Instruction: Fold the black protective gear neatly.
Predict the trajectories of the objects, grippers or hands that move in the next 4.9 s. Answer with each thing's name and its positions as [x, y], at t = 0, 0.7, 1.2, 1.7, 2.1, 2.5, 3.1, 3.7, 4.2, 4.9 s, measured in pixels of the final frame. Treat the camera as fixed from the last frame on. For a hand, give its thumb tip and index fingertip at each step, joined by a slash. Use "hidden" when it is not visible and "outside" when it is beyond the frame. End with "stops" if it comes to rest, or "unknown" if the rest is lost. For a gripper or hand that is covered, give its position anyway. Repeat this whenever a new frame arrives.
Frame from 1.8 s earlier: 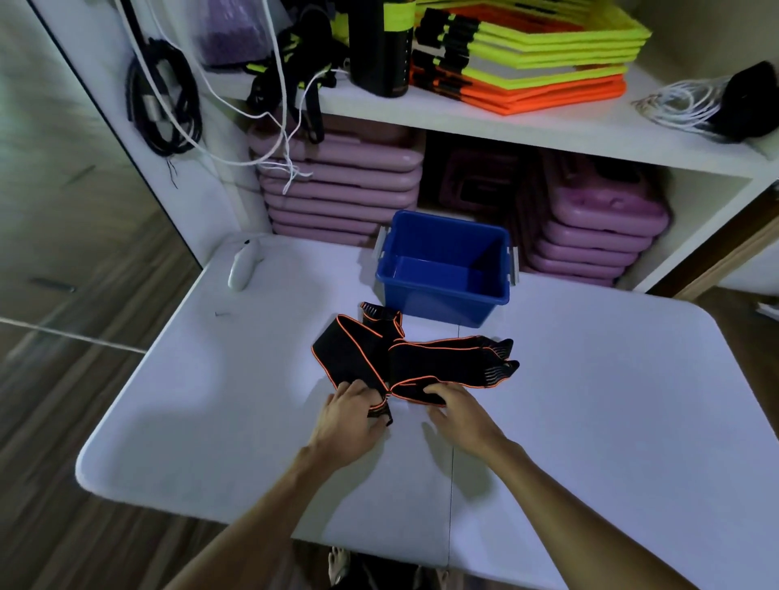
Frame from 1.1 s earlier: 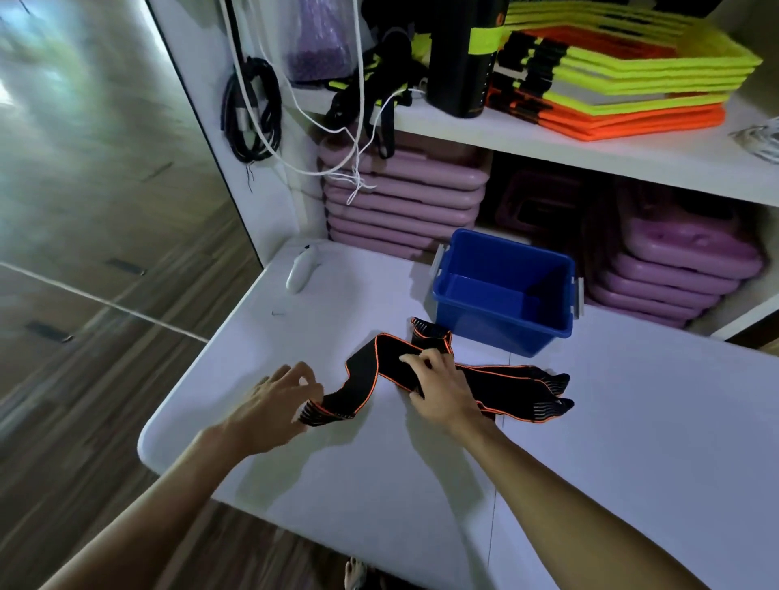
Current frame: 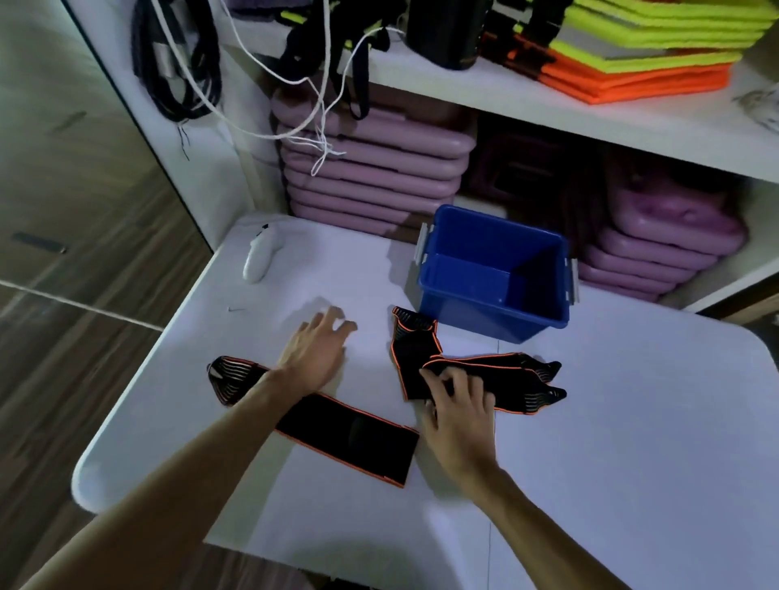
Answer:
black wrap with orange trim: [413, 355] [376, 358] [341, 392] [347, 390] [338, 391] [329, 410] [326, 423] [333, 427] stops
pair of black wraps with orange trim: [499, 382] [498, 383] [484, 392] [552, 392] [557, 409] stops
left hand: [345, 353]/[356, 327] [319, 352]/[291, 358] [238, 378]/[246, 362] [249, 380]/[255, 362] [252, 382]/[253, 363] [242, 374]/[246, 359] [226, 363]/[237, 354] [279, 412]/[278, 379] [278, 395]/[277, 361] [309, 405]/[302, 371]
right hand: [432, 404]/[431, 371] [402, 382]/[401, 364] [399, 435]/[387, 390] [485, 431]/[491, 406] [399, 420]/[411, 380] [409, 445]/[404, 440] [390, 500]/[385, 447] [395, 499]/[388, 443] [395, 506]/[397, 452] [395, 511]/[394, 462]

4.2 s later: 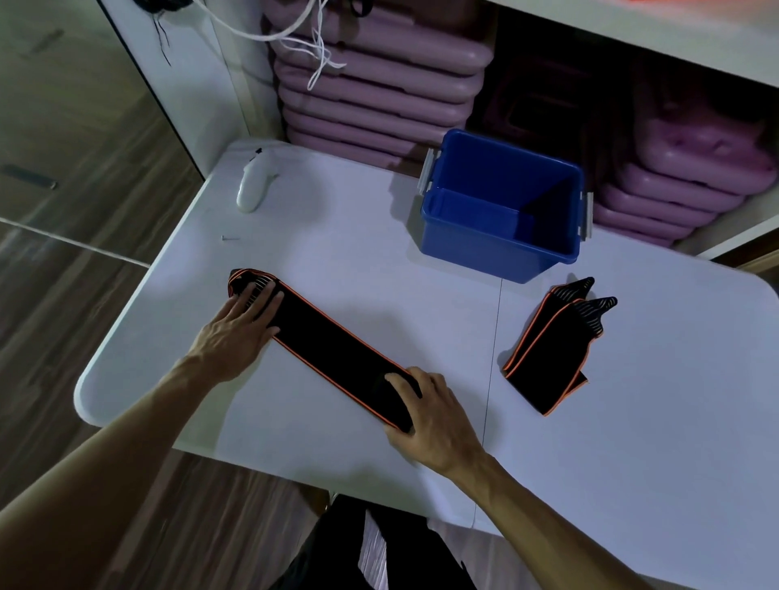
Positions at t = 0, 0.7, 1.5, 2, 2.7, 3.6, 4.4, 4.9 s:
black wrap with orange trim: [329, 349] [332, 353] [331, 346] [329, 342] [334, 343] [333, 338] [321, 327] [329, 333]
left hand: [274, 325]/[272, 292] [304, 335]/[297, 303] [302, 327]/[297, 292] [320, 359]/[325, 338] [389, 439]/[377, 417] [375, 403]/[365, 391] [343, 371]/[334, 368] [368, 414]/[343, 379]
right hand: [389, 430]/[392, 382] [389, 435]/[390, 391] [383, 436]/[381, 383] [378, 437]/[379, 382] [422, 418]/[400, 395] [392, 379]/[388, 378] [358, 351]/[363, 351] [380, 377]/[368, 348]

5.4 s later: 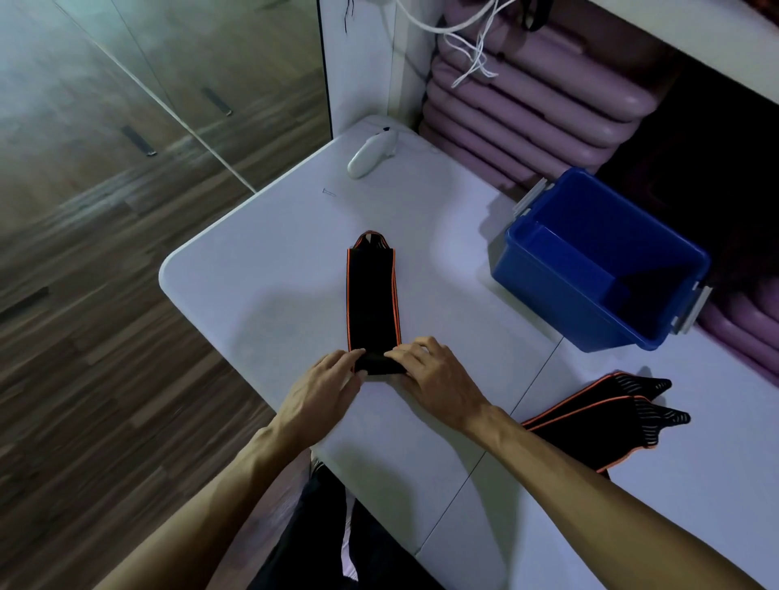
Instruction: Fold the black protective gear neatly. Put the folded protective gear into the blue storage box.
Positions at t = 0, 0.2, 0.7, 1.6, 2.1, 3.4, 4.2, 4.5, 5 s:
black wrap with orange trim: [372, 305] [372, 308] [380, 313] [377, 318] [382, 325] [383, 317] [498, 303] stops
left hand: [363, 370]/[361, 349] [358, 345]/[352, 350] [361, 332]/[350, 334] [370, 373]/[367, 340] [371, 328]/[356, 346] [373, 313]/[380, 291] [484, 294]/[502, 283] [469, 312]/[499, 281] [557, 429]/[555, 408]
right hand: [396, 369]/[393, 351] [390, 350]/[388, 343] [389, 341]/[389, 329] [390, 365]/[397, 344] [395, 324]/[404, 323] [403, 326]/[411, 296] [500, 324]/[522, 291] [488, 331]/[537, 300] [613, 474]/[640, 465]

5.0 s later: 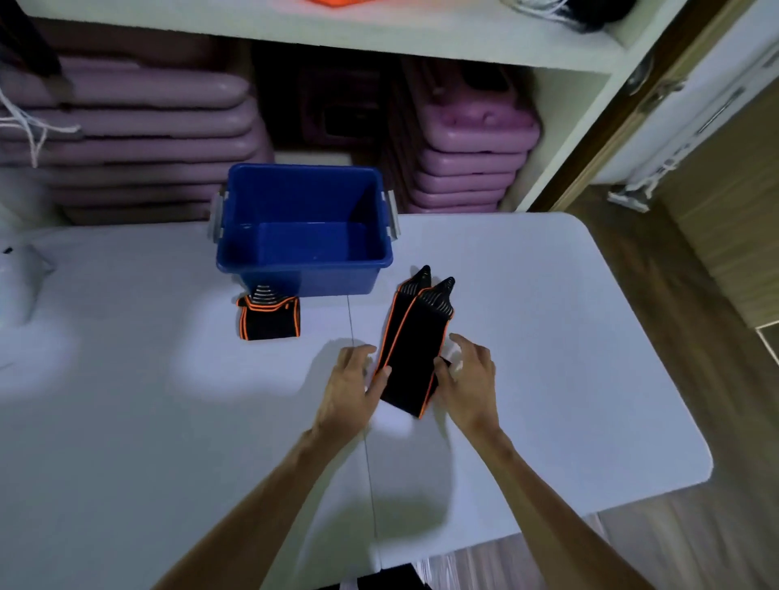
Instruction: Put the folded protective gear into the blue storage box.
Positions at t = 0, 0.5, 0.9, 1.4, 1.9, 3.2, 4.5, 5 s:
pair of black wraps with orange trim: [414, 347] [443, 365] [433, 361] [436, 367] [435, 368] [435, 382] [352, 406] [306, 398]
left hand: [389, 370]/[379, 355] [406, 370]/[418, 367] [388, 303]/[386, 295] [388, 310]/[388, 299] [386, 312]/[388, 296] [388, 329]/[393, 323] [211, 401]/[225, 384] [199, 389]/[189, 387]
right hand: [441, 361]/[451, 338] [481, 378]/[492, 352] [417, 332]/[446, 300] [435, 307]/[430, 305] [423, 309]/[427, 313] [424, 366]/[419, 320] [406, 455]/[388, 427] [380, 439]/[375, 387]

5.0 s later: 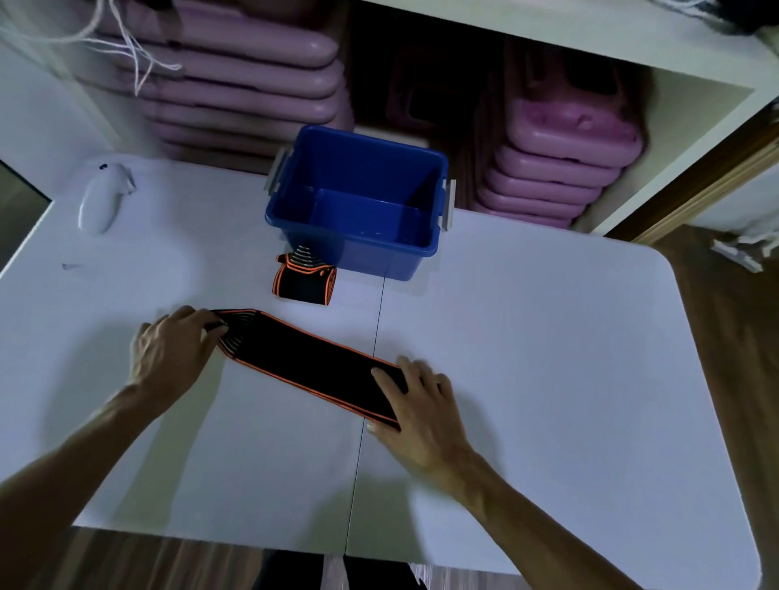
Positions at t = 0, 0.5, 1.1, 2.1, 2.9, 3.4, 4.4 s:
pair of black wraps with orange trim: [316, 365] [307, 361] [304, 365] [287, 368] [264, 368] [265, 364] [261, 353]
left hand: [222, 328]/[215, 324] [202, 316]/[192, 312] [191, 314]/[188, 303] [267, 386]/[268, 372] [316, 472]/[314, 453] [285, 434]/[288, 426] [276, 403]/[264, 403]
right hand: [377, 427]/[386, 375] [384, 425]/[387, 379] [386, 433]/[382, 391] [353, 480]/[349, 423] [348, 437]/[339, 429] [320, 399]/[317, 400] [306, 394]/[300, 386]

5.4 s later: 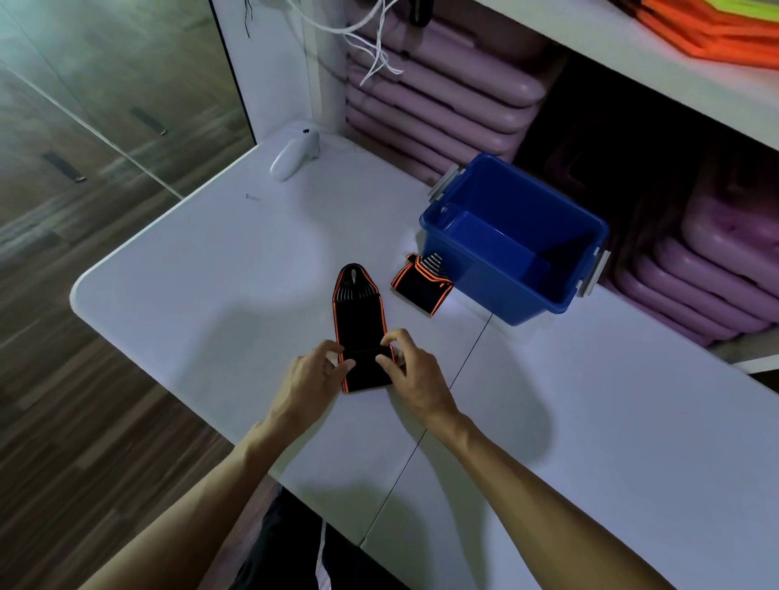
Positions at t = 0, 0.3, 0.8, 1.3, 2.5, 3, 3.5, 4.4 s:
pair of black wraps with orange trim: [360, 331] [360, 331] [360, 338] [357, 354] [470, 259] [481, 210] [477, 205] [482, 199]
left hand: [351, 359]/[342, 354] [356, 377]/[344, 356] [344, 345]/[333, 359] [348, 381]/[337, 358] [438, 271]/[459, 227] [438, 198]/[444, 185] [409, 228]/[416, 205] [416, 296]/[434, 265]
right hand: [376, 356]/[379, 349] [372, 387]/[378, 351] [374, 349]/[377, 333] [359, 389]/[374, 346] [460, 284]/[484, 247] [477, 231]/[497, 211] [480, 217]/[515, 194] [433, 303]/[459, 269]

